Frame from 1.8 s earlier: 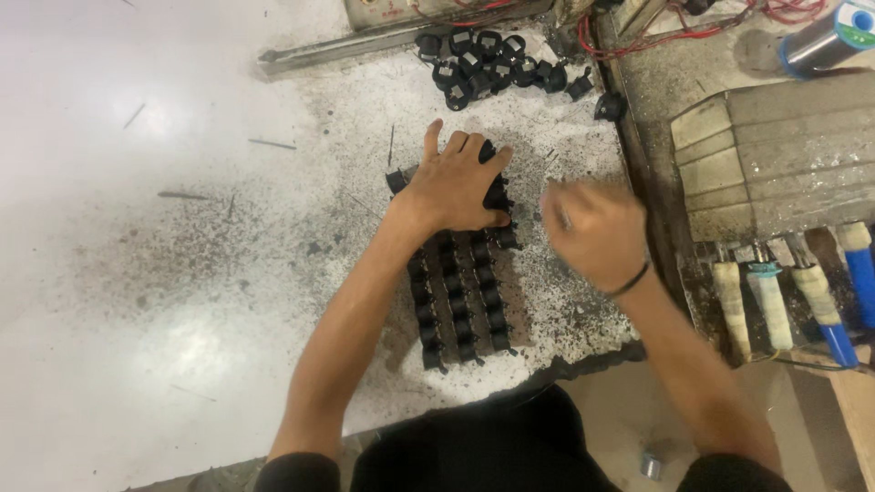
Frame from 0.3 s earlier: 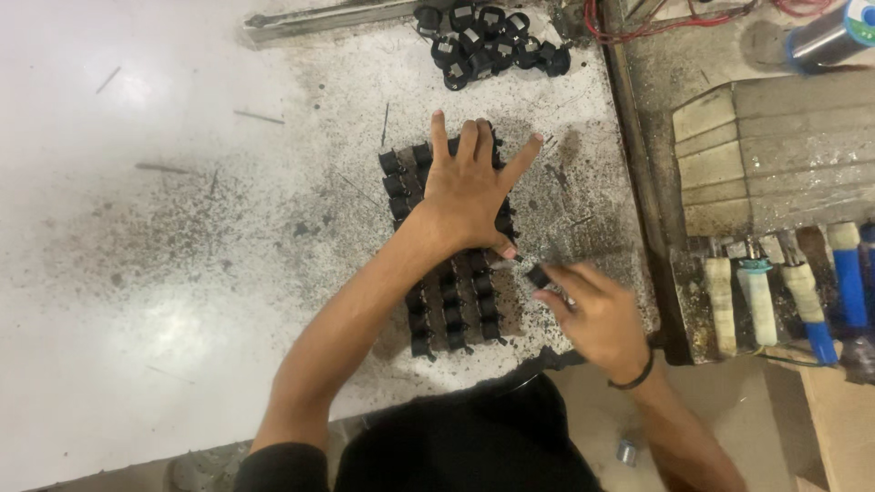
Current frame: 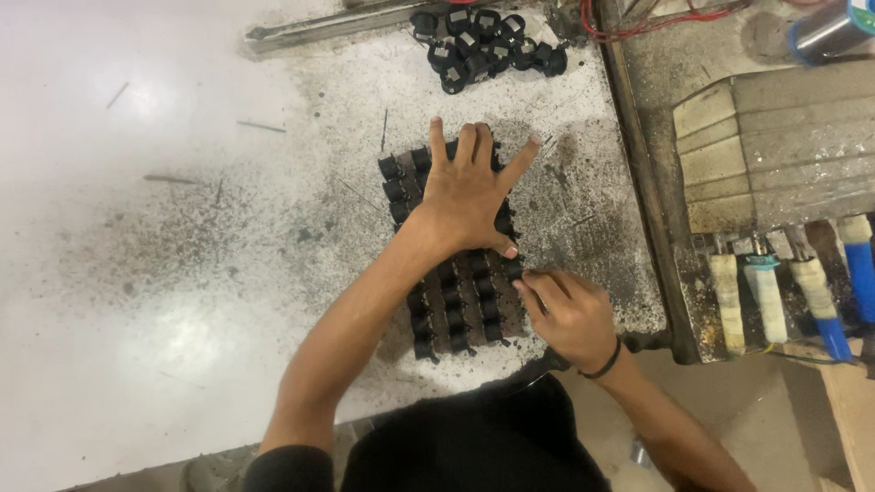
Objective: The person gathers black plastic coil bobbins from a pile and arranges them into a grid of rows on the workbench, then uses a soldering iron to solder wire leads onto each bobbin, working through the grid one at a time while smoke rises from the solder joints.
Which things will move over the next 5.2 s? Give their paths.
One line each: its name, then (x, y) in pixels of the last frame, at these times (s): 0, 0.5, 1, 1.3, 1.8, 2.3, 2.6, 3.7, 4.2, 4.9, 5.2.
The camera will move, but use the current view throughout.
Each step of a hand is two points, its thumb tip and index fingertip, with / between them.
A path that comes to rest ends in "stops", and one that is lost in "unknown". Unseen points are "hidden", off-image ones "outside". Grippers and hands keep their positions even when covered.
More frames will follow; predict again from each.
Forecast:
black coil bobbin: (554, 61) (529, 59) (585, 168) (547, 302) (518, 297) stops
black coil bobbin: hidden hidden hidden hidden hidden hidden hidden (554, 168) (527, 321) stops
black coil bobbin: hidden hidden hidden hidden hidden hidden hidden hidden (579, 178) (572, 180) (538, 163)
left hand: (509, 261)/(533, 138) (510, 256)/(530, 138) (510, 254)/(529, 135) (510, 277)/(507, 263) (506, 283)/(509, 275) (495, 273)/(499, 264) (496, 275)/(491, 266) (508, 291)/(505, 282) (516, 308)/(518, 302) (505, 274)/(507, 266) (481, 138)/(480, 121)
right hand: (520, 280)/(531, 276) (503, 64)/(505, 4) (577, 189)/(590, 158) (548, 313)/(558, 297) (553, 161)/(558, 147) (676, 156)/(687, 136) (728, 77)/(736, 47) (554, 181)/(552, 156) (534, 339)/(541, 316) (562, 193)/(580, 168) (529, 183)/(540, 144)

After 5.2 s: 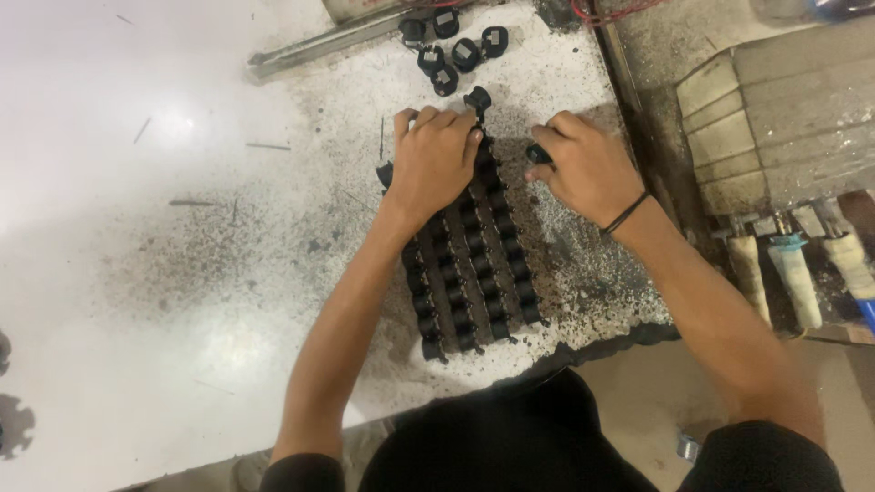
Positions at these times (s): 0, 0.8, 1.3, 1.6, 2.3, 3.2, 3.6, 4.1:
black coil bobbin: (477, 100) (522, 95) (546, 158) (531, 146) hidden hidden hidden hidden
black coil bobbin: (539, 154) (505, 137) hidden hidden hidden hidden hidden hidden
black coil bobbin: (618, 169) (618, 169) (618, 169) (618, 169) (551, 191) hidden hidden hidden
left hand: (477, 135)/(475, 118) (480, 139)/(477, 126) (505, 131)/(514, 119) (506, 126)/(519, 120) (517, 158)/(528, 137) (529, 186)/(532, 135) (532, 184)/(538, 132) (529, 182)/(537, 120)
right hand: (532, 175)/(539, 135) (522, 103)/(512, 87) (549, 166)/(555, 152) (526, 156)/(534, 151) (537, 189)/(543, 176) (415, 62)/(414, 26) (556, 114)/(553, 75) (581, 197)/(577, 182)

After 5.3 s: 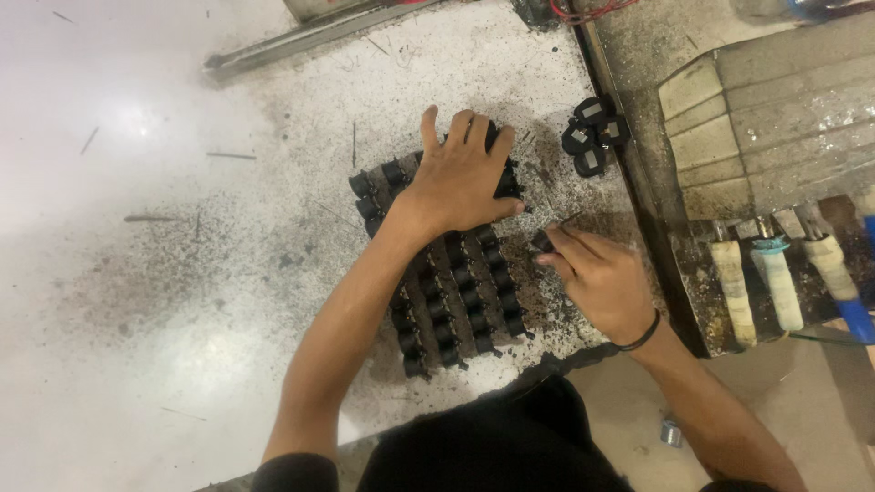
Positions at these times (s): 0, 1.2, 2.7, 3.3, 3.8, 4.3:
black coil bobbin: (588, 161) (524, 250) hidden hidden hidden hidden
black coil bobbin: (592, 112) (592, 112) (568, 307) hidden hidden hidden
black coil bobbin: (612, 131) (612, 131) (612, 131) (588, 118) (605, 321) (573, 330)
left hand: (519, 213)/(505, 128) (519, 239)/(512, 130) (530, 285)/(528, 282) (519, 289)/(521, 286) (531, 307)/(534, 301) (549, 316)/(554, 305)
right hand: (548, 254)/(549, 230) (532, 259)/(541, 246) (575, 304)/(582, 298) (570, 116)/(584, 97) (593, 326)/(594, 298) (551, 342)/(554, 329)

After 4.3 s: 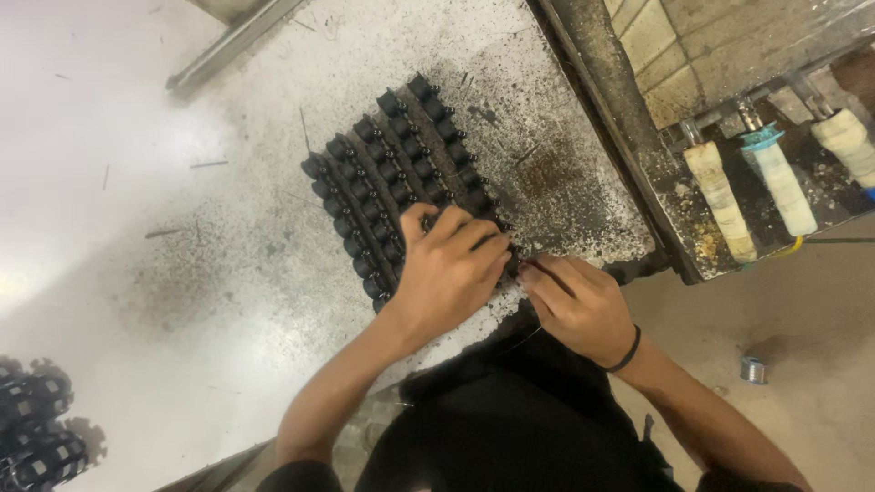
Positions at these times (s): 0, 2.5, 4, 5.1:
length of silver solder wire: hidden (272, 466) hidden (467, 450)
left hand: (507, 257)/(507, 244) outside (405, 162)/(395, 143) (433, 417)/(430, 411)
right hand: (530, 284)/(527, 269) (544, 260)/(551, 248) (576, 321)/(559, 310) (557, 376)/(556, 371)

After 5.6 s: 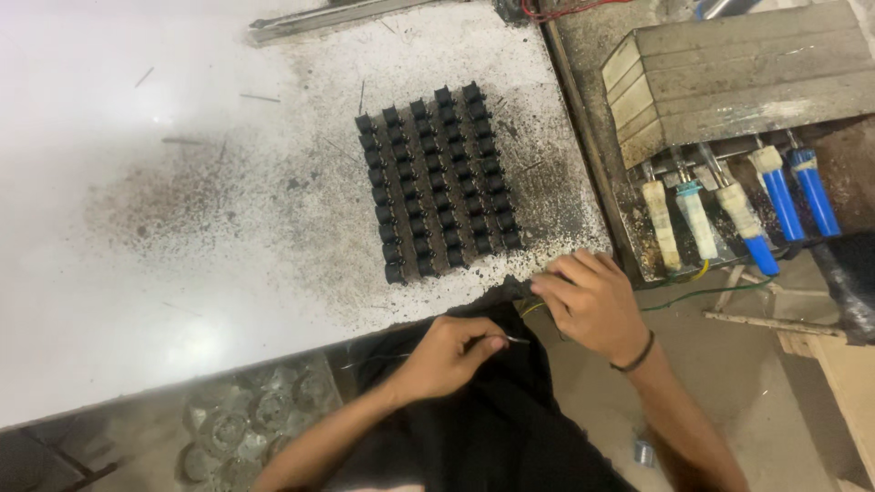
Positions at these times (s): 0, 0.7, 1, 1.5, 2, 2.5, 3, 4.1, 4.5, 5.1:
length of silver solder wire: (509, 339) (476, 331) (462, 323) (459, 319) (457, 316) (462, 309) (478, 310) (472, 309) stops
left hand: (503, 345)/(505, 344) (496, 351)/(506, 360) (495, 345)/(509, 352) (494, 345)/(509, 345) (484, 339)/(496, 336) (481, 336)/(491, 329) stops
right hand: (531, 295)/(526, 285) (500, 258)/(493, 254) (503, 274)/(501, 271) (573, 268)/(567, 264) (503, 259)/(506, 246) (510, 260)/(515, 244) (525, 257)/(526, 236) (497, 162)/(498, 159) stops

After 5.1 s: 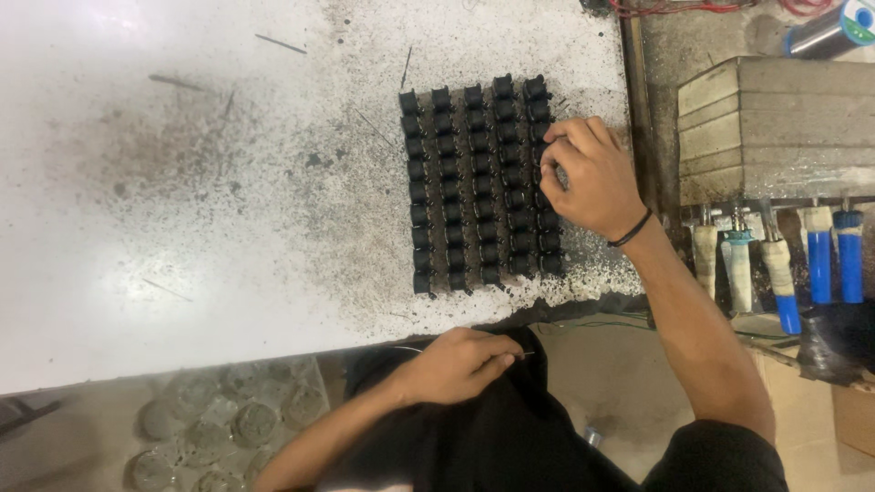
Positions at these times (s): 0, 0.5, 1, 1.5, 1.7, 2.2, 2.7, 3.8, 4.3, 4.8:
blue-handled soldering iron: (849, 254) (849, 254) (849, 254) (849, 254) (849, 254) (860, 258) (661, 367) (690, 395) (685, 387) (694, 381)
length of silver solder wire: (520, 355) (518, 359) (591, 417) (486, 362) (481, 363) (482, 360) (485, 344) (558, 275) (453, 313) hidden
left hand: (510, 362)/(520, 354) (508, 367)/(516, 374) (570, 411)/(594, 408) (572, 411)/(611, 405) (566, 415)/(603, 409) (568, 408)/(601, 409) (635, 375)/(650, 371) (536, 304)/(547, 274) (543, 306)/(549, 279) (533, 300)/(541, 276)
right hand: (550, 170)/(554, 170) outside (769, 284)/(792, 276) (688, 278)/(717, 271) (680, 275)/(708, 269) (847, 258)/outside (652, 363)/(677, 356) (675, 384)/(684, 363) (669, 375)/(677, 358) (678, 367)/(687, 349)

